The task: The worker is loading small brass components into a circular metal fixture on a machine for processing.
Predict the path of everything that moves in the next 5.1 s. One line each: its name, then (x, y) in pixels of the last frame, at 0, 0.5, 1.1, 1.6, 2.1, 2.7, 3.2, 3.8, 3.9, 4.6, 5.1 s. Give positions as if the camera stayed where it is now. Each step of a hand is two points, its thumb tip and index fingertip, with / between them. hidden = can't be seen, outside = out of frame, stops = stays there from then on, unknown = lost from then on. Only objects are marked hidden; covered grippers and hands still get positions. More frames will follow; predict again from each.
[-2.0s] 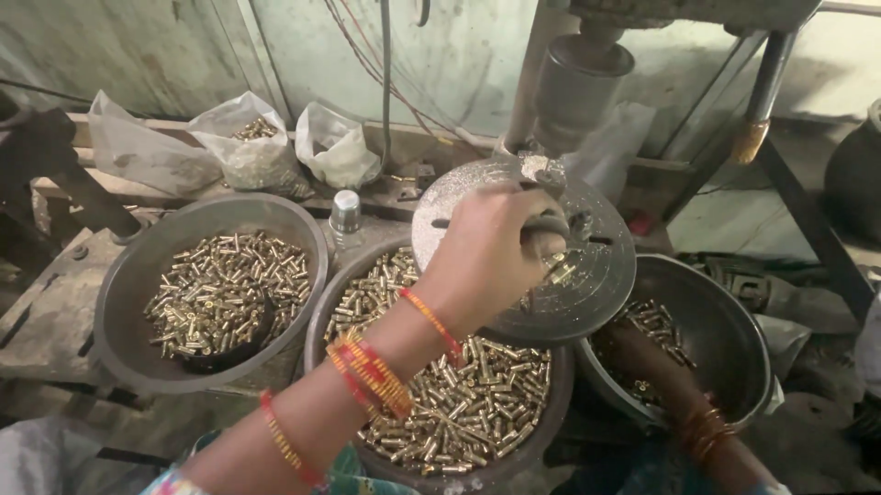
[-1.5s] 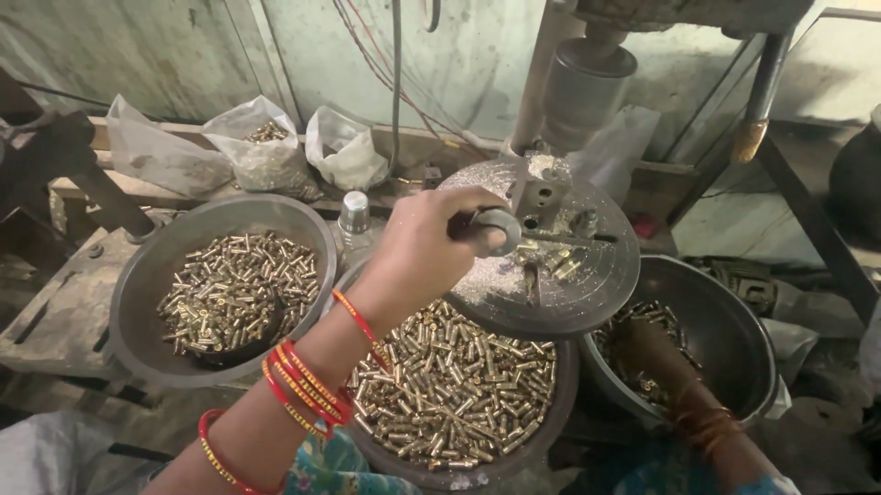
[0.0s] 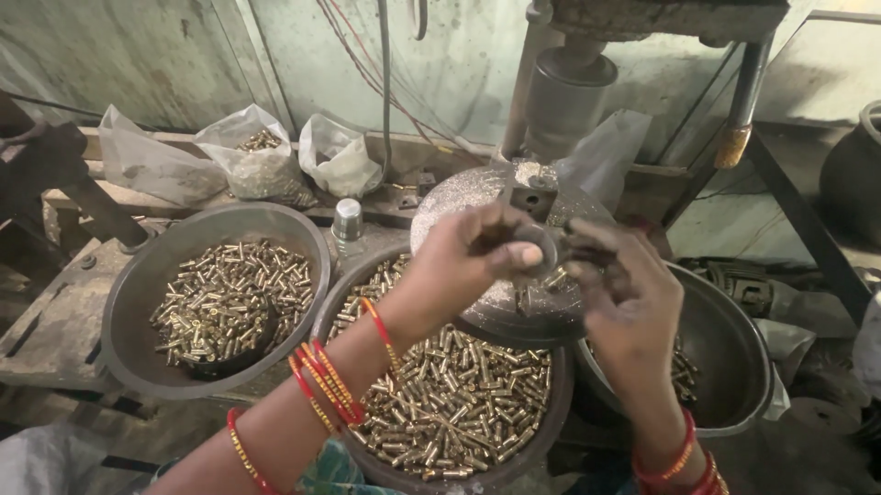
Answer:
round metal holder disc: (535, 253) (531, 230) (530, 235) (532, 225) (537, 227) (512, 240) (526, 248) (542, 250) (543, 251) (541, 255) (530, 248)
drill press feed lever: (745, 104) (745, 104) (748, 71) (750, 82) (752, 96) stops
small brass component: (567, 256) (551, 238) (532, 217) (532, 207) hidden hidden hidden hidden hidden hidden hidden
small brass component: hidden hidden hidden hidden hidden hidden hidden (630, 261) (615, 254) (585, 252) (566, 251)
left hand: (533, 254)/(537, 235) (522, 234)/(530, 204) (529, 237)/(501, 154) (518, 224)/(503, 158) (540, 234)/(545, 217) (517, 245)/(520, 215) (528, 254)/(535, 227) (545, 263)/(546, 220) (543, 261)/(547, 222) (541, 263)/(553, 240) (529, 253)/(537, 225)
right hand: (574, 267)/(572, 229) (574, 262)/(567, 238) (707, 95)/(737, 56) (704, 40)/(708, 28) (591, 352)/(580, 332) (589, 339)/(576, 329) (588, 330)/(581, 329) (626, 265)/(643, 243) (601, 264)/(619, 234) (592, 265)/(589, 233) (589, 265)/(577, 236)

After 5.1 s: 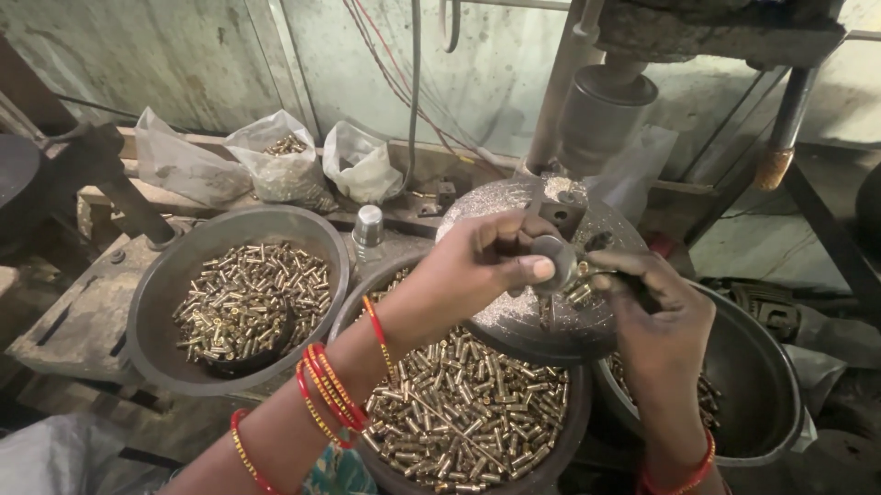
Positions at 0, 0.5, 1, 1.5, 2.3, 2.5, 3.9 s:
round metal holder disc: (551, 264) (546, 275) (542, 260) (544, 257) (558, 247) (558, 241) (560, 252)
small brass component: (586, 268) (576, 278) hidden hidden hidden (560, 221) (559, 232)
left hand: (549, 269)/(558, 241) (547, 282)/(557, 260) (545, 267)/(547, 237) (536, 261)/(553, 238) (555, 258)/(558, 230) (550, 243)/(532, 181) (530, 251)/(520, 181)
right hand: (608, 283)/(598, 253) (583, 284)/(579, 257) (663, 290)/(664, 253) (621, 392)/(609, 379) (616, 388)/(613, 386) (615, 390)/(610, 385) (760, 66)/(774, 41)

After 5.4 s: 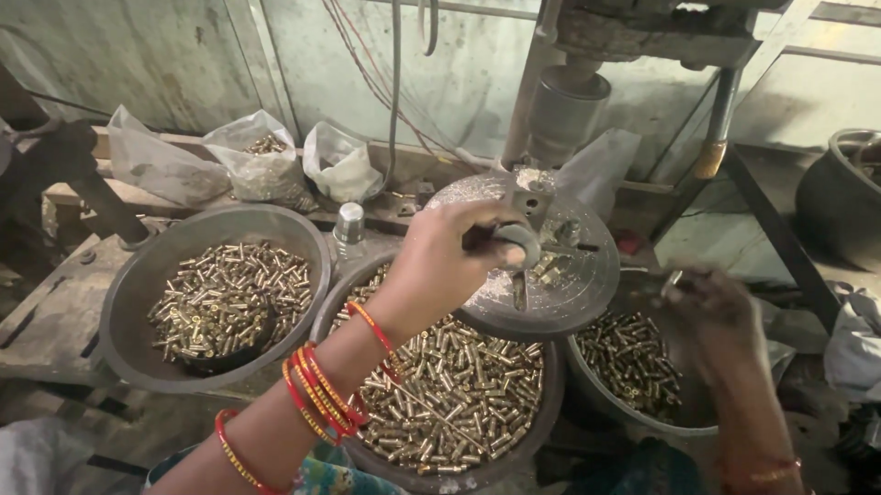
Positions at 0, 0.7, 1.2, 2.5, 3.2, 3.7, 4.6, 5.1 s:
round metal holder disc: (516, 247) (541, 251) (534, 256) (524, 255) (528, 227) (534, 239) (531, 238) (512, 256)
small brass component: (673, 281) (581, 247) (582, 260) (551, 252) (529, 209) (533, 220) hidden hidden
left hand: (520, 258)/(522, 219) (537, 257)/(551, 232) (531, 261)/(545, 237) (524, 261)/(528, 243) (510, 228)/(499, 169) (528, 250)/(510, 165) (526, 242)/(540, 213) (521, 265)/(529, 253)
right hand: (668, 298)/(675, 275) (590, 260)/(589, 229) (587, 265)/(595, 242) (564, 252)/(564, 233) (607, 246)/(619, 225) (715, 69)/(705, 55) (592, 334)/(590, 324) (591, 324)/(589, 314)

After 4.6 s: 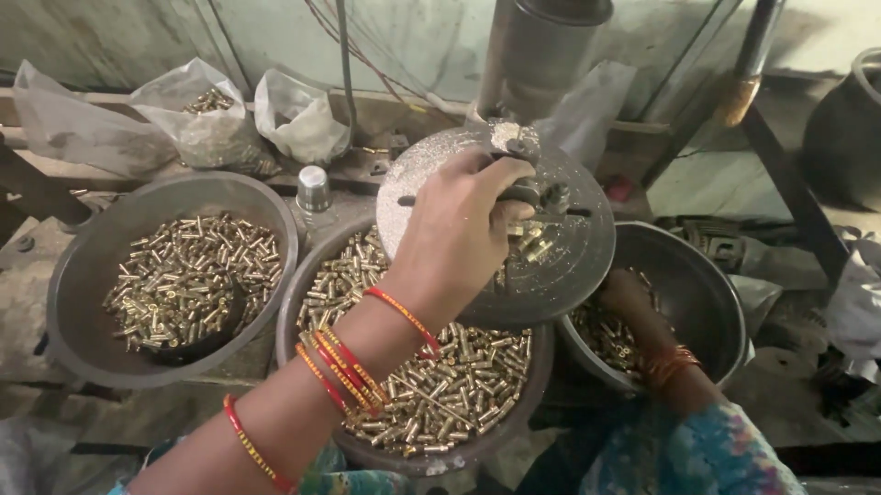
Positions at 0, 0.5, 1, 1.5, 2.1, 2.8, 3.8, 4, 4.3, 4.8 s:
round metal holder disc: (518, 199) (496, 221) (514, 219) (523, 218) (521, 199) (506, 191) (507, 199) (510, 200) (513, 204) (450, 219)
drill press feed lever: (752, 58) (752, 58) (752, 58) (752, 58) (752, 58) (752, 58) (758, 33) (746, 47) stops
small brass component: hidden hidden (568, 225) (567, 222) (522, 170) (508, 168) (509, 177) hidden hidden hidden
left hand: (512, 204)/(527, 169) (506, 233)/(516, 217) (515, 226)/(532, 196) (516, 217)/(534, 210) (510, 213)/(513, 174) (494, 194)/(475, 100) (478, 201)/(476, 139) (504, 206)/(519, 172) (513, 208)/(527, 177) (460, 235)/(461, 196)
right hand: (584, 286)/(583, 275) (584, 278)/(582, 267) (589, 229)/(595, 208) (572, 227)/(572, 196) (568, 234)/(552, 214) (585, 221)/(596, 199) (700, 65)/(730, 45) (600, 247)/(597, 239) (566, 289)/(565, 280) (593, 266)/(590, 260)

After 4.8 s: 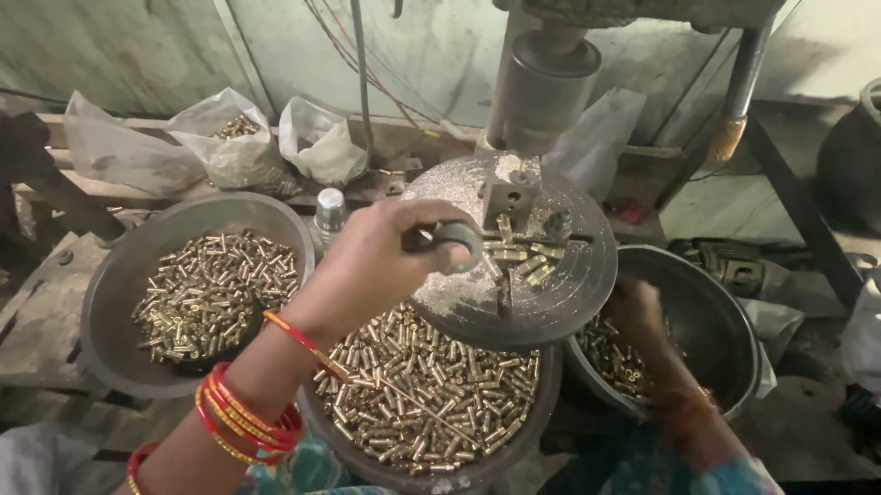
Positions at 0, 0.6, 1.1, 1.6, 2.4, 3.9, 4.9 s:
round metal holder disc: (457, 246) (524, 257) (517, 233) (501, 220) (498, 242) (536, 288) (506, 226)
small brass component: hidden (557, 251) (514, 205) (499, 199) (500, 220) hidden hidden
small brass component: hidden hidden hidden hidden hidden (567, 275) (509, 202)
left hand: (466, 261)/(467, 223) (521, 262)/(529, 253) (503, 238)/(506, 206) (494, 227)/(461, 129) (468, 233)/(457, 176) (535, 301)/(540, 274) (494, 219)/(445, 119)
right hand: (605, 287)/(602, 281) (561, 262)/(563, 251) (560, 260)/(554, 232) (689, 135)/(824, 96) (682, 98)/(711, 69) (575, 275)/(576, 255) (572, 259)/(582, 230)

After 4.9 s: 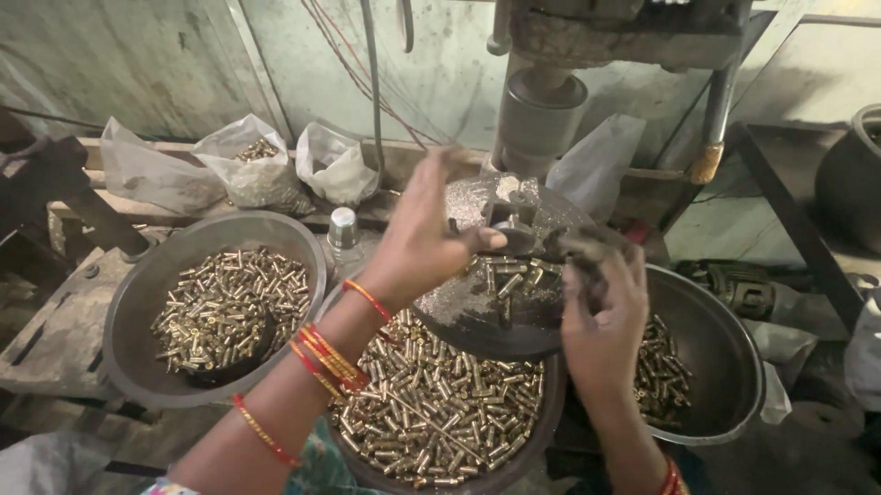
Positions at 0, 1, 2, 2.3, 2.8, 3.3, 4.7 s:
round metal holder disc: (512, 239) (508, 237) (497, 252) (466, 240) (505, 251) (504, 260) (517, 250)
drill press feed lever: (716, 121) (706, 89) (710, 115) stops
small brass component: hidden hidden hidden hidden (543, 256) (532, 256) (517, 230)
left hand: (502, 233)/(461, 146) (486, 234)/(474, 173) (505, 265)/(508, 241) (471, 246)/(470, 215) (497, 253)/(511, 227) (500, 259)/(522, 236) (492, 251)/(492, 167)
right hand: (572, 271)/(580, 245) (679, 94)/(680, 79) (563, 320)/(558, 311) (587, 307)/(591, 295) (561, 261)/(559, 245) (545, 257)/(545, 243) (757, 64)/(744, 33)

